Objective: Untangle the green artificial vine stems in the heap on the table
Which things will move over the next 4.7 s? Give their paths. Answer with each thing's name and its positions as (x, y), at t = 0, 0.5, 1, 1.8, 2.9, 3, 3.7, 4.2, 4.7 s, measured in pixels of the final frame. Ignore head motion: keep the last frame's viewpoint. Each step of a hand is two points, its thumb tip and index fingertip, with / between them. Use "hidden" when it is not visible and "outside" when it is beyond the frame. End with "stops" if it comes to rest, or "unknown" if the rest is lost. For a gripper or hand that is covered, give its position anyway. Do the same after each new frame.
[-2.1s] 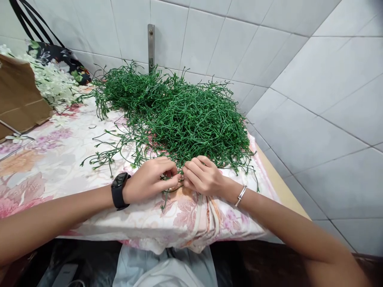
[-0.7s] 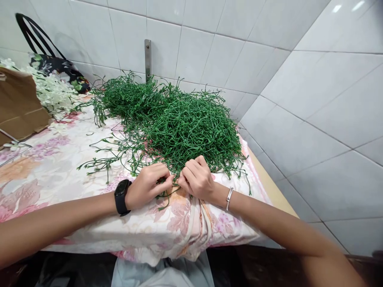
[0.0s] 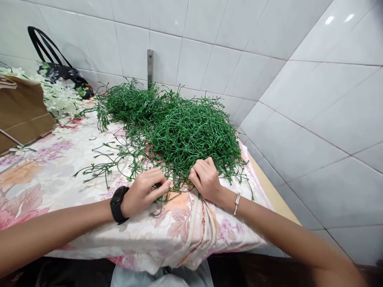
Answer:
green artificial vine stem: (129, 167) (120, 164) (122, 163) (126, 166) (129, 167) (129, 167) (130, 169) (130, 168) (131, 171)
left hand: (168, 180)/(161, 190) (163, 162)/(163, 170) (171, 177)/(172, 167) (174, 180)/(172, 177) (173, 182)/(167, 181) (173, 183)/(166, 186) (175, 179)/(166, 188) (177, 178)/(167, 186) (175, 183)/(167, 192)
right hand: (192, 167)/(195, 175) (190, 167)/(190, 166) (189, 166)/(189, 163) (178, 184)/(178, 183) (180, 181)/(183, 183) (179, 180)/(185, 185) (177, 177)/(183, 183) (178, 174)/(182, 181) (178, 174)/(182, 181)

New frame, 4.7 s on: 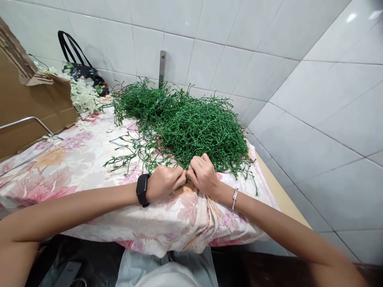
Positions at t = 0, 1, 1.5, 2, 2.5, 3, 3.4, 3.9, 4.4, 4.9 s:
green artificial vine stem: (147, 160) (147, 161) (148, 162) (141, 159) (134, 152) (142, 156) (144, 158) (145, 161) (142, 160) (138, 158)
left hand: (186, 173)/(178, 181) (185, 175)/(177, 182) (184, 176)/(178, 180) (179, 164)/(172, 171) (168, 149)/(166, 152) (178, 164)/(177, 165) (182, 172)/(181, 169) (183, 173)/(174, 179) (177, 173)/(169, 181) (176, 168)/(172, 173)
right hand: (188, 166)/(191, 172) (189, 164)/(192, 170) (192, 159)/(195, 166) (196, 154)/(198, 162) (203, 152)/(207, 161) (201, 158)/(204, 161) (192, 167)/(191, 169) (192, 166)/(196, 172) (219, 144)/(222, 154) (221, 141)/(222, 146)

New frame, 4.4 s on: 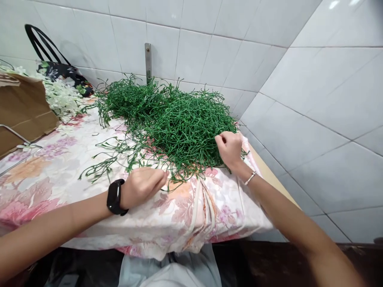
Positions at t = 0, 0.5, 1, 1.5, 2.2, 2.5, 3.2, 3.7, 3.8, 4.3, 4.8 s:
green artificial vine stem: (128, 163) (124, 161) (123, 162) (135, 161) (134, 162) (138, 164) (134, 167) (135, 169) (135, 169) (135, 165) (137, 166)
left hand: (168, 174)/(160, 183) (167, 168)/(163, 174) (164, 169)/(165, 168) (171, 173)/(173, 154) (170, 169)/(171, 161) (177, 180)/(172, 175) (174, 172)/(165, 180) (174, 172)/(167, 181) (173, 173)/(166, 183) (173, 168)/(164, 171) (176, 173)/(174, 173)
right hand: (211, 139)/(215, 149) (212, 137)/(214, 141) (205, 154)/(205, 147) (195, 160)/(193, 157) (189, 170)/(189, 165) (184, 173)/(184, 171) (179, 168)/(184, 173) (178, 170)/(183, 173) (182, 165)/(187, 169) (189, 159)/(194, 162) (180, 170)/(181, 168)

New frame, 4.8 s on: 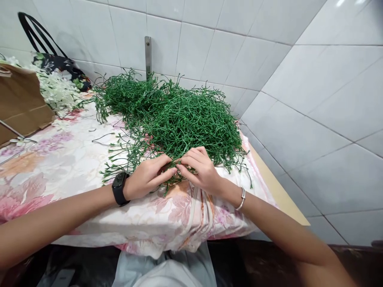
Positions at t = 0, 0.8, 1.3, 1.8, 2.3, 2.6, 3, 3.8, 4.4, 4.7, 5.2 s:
left hand: (174, 170)/(172, 170) (172, 169)/(175, 167) (173, 171)/(175, 169) (169, 169)/(172, 168) (173, 175)/(175, 178) (176, 175)/(169, 182) (177, 176)/(169, 182) (176, 173)/(166, 181) (175, 172)/(165, 181) (175, 180)/(165, 189) (175, 195)/(168, 198)
right hand: (179, 167)/(179, 165) (185, 163)/(187, 169) (186, 163)/(187, 167) (182, 167)/(186, 171) (181, 177)/(183, 178) (180, 175)/(187, 179) (177, 177)/(182, 181) (179, 174)/(185, 181) (179, 172)/(184, 178) (183, 177)/(195, 184) (193, 197)/(209, 199)

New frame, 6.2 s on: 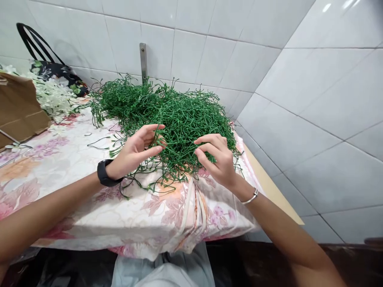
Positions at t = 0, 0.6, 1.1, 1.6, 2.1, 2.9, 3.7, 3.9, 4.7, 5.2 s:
green artificial vine stem: (150, 168) (152, 170) (153, 172) (151, 173) (150, 171) (152, 171) (152, 178) (152, 182) (154, 193) (150, 182)
left hand: (161, 148)/(164, 127) (171, 172)/(179, 150) (172, 175)/(179, 157) (172, 172)/(172, 167) (167, 172)/(171, 169) (173, 170)/(177, 164) (174, 177)/(175, 177) (176, 180)/(175, 181) (175, 190)/(171, 198) (168, 167)/(173, 159)
right hand: (197, 151)/(198, 155) (184, 169)/(186, 164) (180, 172)/(180, 168) (179, 172)/(177, 170) (180, 169)/(176, 168) (185, 165)/(178, 166) (178, 177)/(177, 174) (177, 179)/(180, 179) (178, 192)/(193, 192) (195, 157)/(200, 161)

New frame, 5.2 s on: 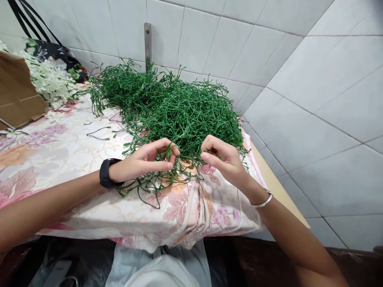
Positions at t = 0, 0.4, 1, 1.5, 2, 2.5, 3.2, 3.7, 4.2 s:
green artificial vine stem: (153, 178) (152, 175) (154, 175) (154, 177) (152, 180) (149, 190) (151, 202) stops
left hand: (173, 163)/(179, 155) (172, 156)/(182, 142) (171, 170)/(186, 156) (175, 163)/(176, 157) (174, 169)/(178, 162) (178, 175)/(171, 178) (181, 199)/(173, 206) (182, 194)/(174, 200) (182, 202)/(163, 201)
right hand: (204, 153)/(208, 158) (194, 155)/(191, 142) (188, 168)/(187, 168) (186, 165)/(185, 165) (183, 169)/(177, 166) (182, 175)/(183, 177) (185, 192)/(195, 198) (185, 186)/(193, 190) (186, 195)/(193, 198)

